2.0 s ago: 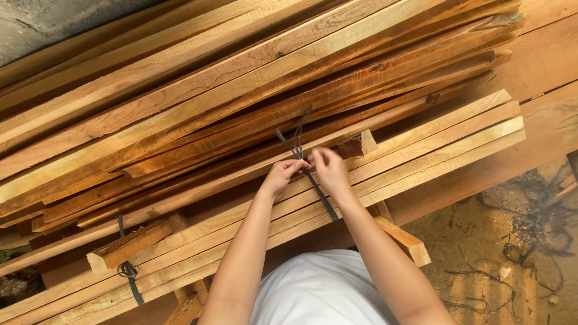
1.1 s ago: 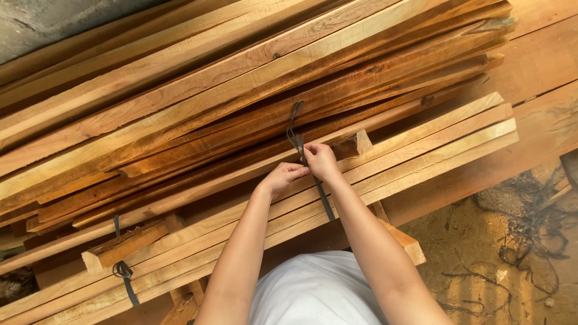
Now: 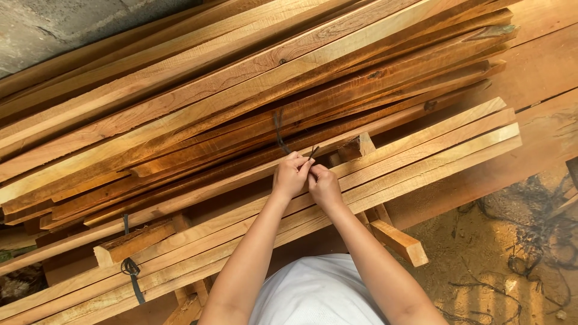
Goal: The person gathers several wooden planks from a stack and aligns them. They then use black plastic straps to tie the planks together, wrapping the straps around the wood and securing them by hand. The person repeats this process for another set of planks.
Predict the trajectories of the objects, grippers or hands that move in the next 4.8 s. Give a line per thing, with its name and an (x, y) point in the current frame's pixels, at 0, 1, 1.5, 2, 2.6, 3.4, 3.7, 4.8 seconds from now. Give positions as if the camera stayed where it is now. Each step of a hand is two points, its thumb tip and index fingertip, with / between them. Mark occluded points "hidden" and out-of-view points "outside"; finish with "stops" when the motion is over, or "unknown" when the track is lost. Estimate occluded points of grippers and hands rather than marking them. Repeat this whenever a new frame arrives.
black plastic strap: (307, 167) (309, 166) (308, 167) (312, 168) (310, 169) (310, 180) (310, 177) (314, 179)
left hand: (311, 163)/(314, 162) (305, 158)/(308, 161) (309, 164)/(308, 163) (311, 167)/(311, 164) (308, 166)/(308, 166) (302, 158)/(302, 158) (304, 157)/(307, 165) (314, 173)/(312, 178)
right hand: (309, 174)/(304, 173) (314, 157)/(311, 161) (312, 174)/(307, 160) (315, 175)/(315, 178) (312, 171)/(307, 164) (314, 193)/(315, 193) (315, 188)/(316, 189) (317, 189)/(321, 189)

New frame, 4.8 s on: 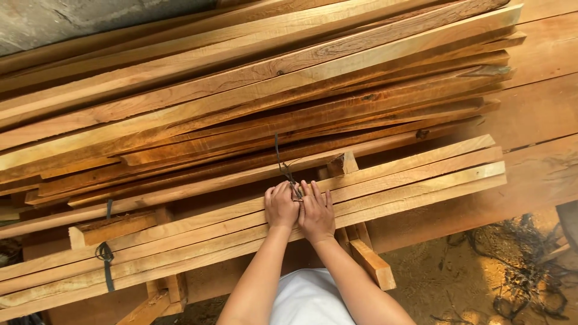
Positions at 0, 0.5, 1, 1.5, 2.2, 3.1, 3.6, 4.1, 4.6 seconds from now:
black plastic strap: (297, 190) (298, 186) (299, 184) (298, 187) (298, 186) (296, 192) (294, 176) (294, 177) (299, 183)
left hand: (297, 184)/(296, 189) (298, 185)/(295, 189) (298, 181)/(293, 187) (295, 183)/(294, 189) (298, 179)/(302, 185) (292, 175)/(298, 181) (290, 171)/(295, 176) (290, 169)/(296, 171) (290, 186)/(294, 183)
right hand: (299, 200)/(303, 201) (302, 183)/(303, 190) (301, 182)/(303, 188) (304, 184)/(303, 191) (303, 177)/(298, 189) (295, 200)/(293, 205) (294, 180)/(294, 178) stops

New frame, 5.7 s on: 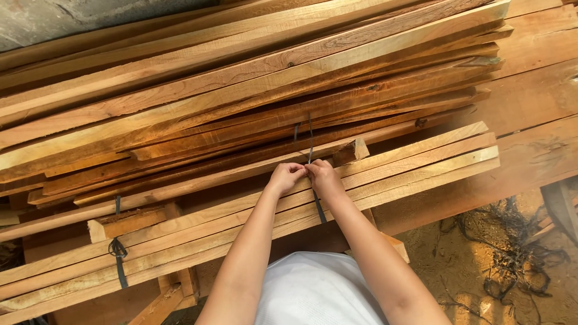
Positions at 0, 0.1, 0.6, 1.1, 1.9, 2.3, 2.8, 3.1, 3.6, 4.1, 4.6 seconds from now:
left hand: (306, 174)/(306, 171) (306, 174)/(306, 171) (305, 172)/(305, 171) (305, 172)/(305, 170) (306, 172)/(307, 171) (296, 169)/(299, 168) (301, 167)/(301, 166) (304, 165)/(302, 161) (310, 177)/(309, 176) (272, 198)/(263, 182) (269, 245)/(250, 210)
right hand: (310, 171)/(304, 169) (310, 171)/(307, 170) (311, 175)/(311, 174) (311, 173)/(310, 175) (314, 172)/(314, 173) (319, 188)/(323, 193) (312, 177)/(316, 169) (309, 167)/(310, 165) (306, 152)/(306, 152) (277, 174)/(279, 159) (296, 239)/(288, 196)

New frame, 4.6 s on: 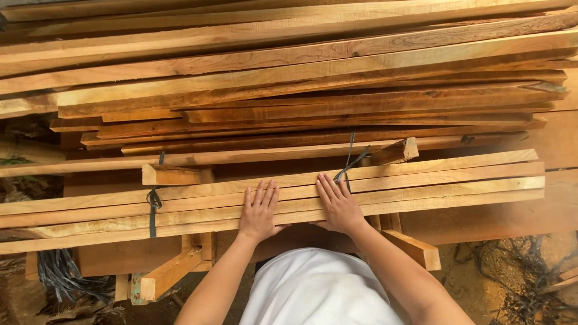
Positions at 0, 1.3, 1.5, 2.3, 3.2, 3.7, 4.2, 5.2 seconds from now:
bundle of wooden planks: (266, 202) (271, 201) (266, 197) (261, 204) (263, 212) (265, 205) (268, 189) (286, 187)
left hand: (288, 228)/(278, 189) (204, 196)/(225, 206) (209, 199)/(228, 212) (212, 211)/(229, 222) (201, 230)/(229, 224) (218, 209)/(240, 208) (242, 187)/(260, 188) (277, 204)/(269, 177)
right hand: (316, 227)/(318, 182) (263, 181)/(283, 177) (263, 180)/(281, 175) (264, 190)/(288, 182) (281, 220)/(290, 187) (294, 218)/(295, 184) (301, 206)/(299, 174) (336, 202)/(335, 170)

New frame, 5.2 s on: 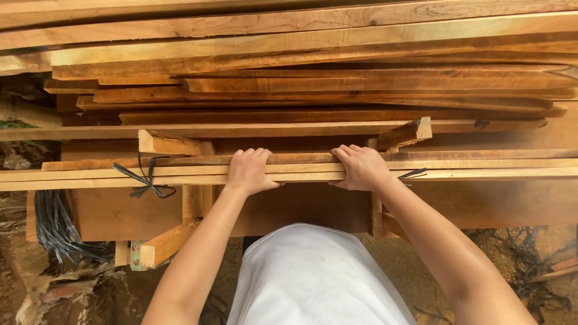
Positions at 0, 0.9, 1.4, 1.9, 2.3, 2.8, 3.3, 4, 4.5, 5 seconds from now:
bundle of wooden planks: (285, 168) (283, 169) (287, 167) (272, 168) (249, 175) (245, 176) (266, 173) (279, 179) (275, 191) (274, 178)
left hand: (276, 185)/(268, 157) (301, 185)/(309, 195) (320, 144)/(326, 160) (207, 194)/(236, 197) (147, 188)/(186, 180) (147, 184)/(188, 175) (255, 171)/(263, 190) (264, 167)/(265, 181) (267, 190)/(276, 192) (266, 178)/(269, 184)
right hand: (336, 183)/(336, 151) (322, 176)/(340, 157) (325, 175)/(340, 164) (248, 154)/(264, 148) (185, 168)/(206, 167) (179, 169)/(203, 168) (297, 164)/(309, 158) (296, 171)/(306, 163) (292, 159)/(306, 169) (288, 158)/(311, 156)

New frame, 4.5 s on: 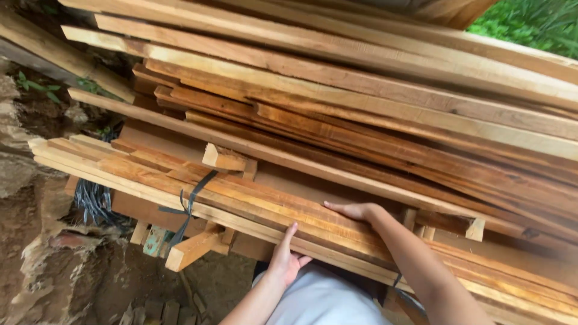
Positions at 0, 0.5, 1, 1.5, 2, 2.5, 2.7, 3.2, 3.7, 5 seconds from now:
bundle of wooden planks: (298, 226) (300, 213) (302, 214) (300, 218) (300, 222) (301, 218) (299, 214) (290, 207) (282, 216) (299, 216)
left hand: (293, 224)/(298, 227) (293, 211)/(293, 215) (297, 214)/(301, 229) (360, 203)/(344, 203) (363, 207)/(344, 214) (356, 204)/(347, 208) (334, 215)/(338, 213) (229, 201)/(244, 210) (241, 194)/(250, 210) (261, 217)/(278, 219)
right hand: (324, 202)/(333, 213) (321, 200)/(342, 204) (330, 200)/(343, 194) (381, 252)/(365, 263) (388, 245)/(377, 245) (390, 243)/(376, 247) (375, 241)/(360, 250) (279, 190)/(293, 177) (259, 193)/(280, 186) (320, 214)/(336, 197)

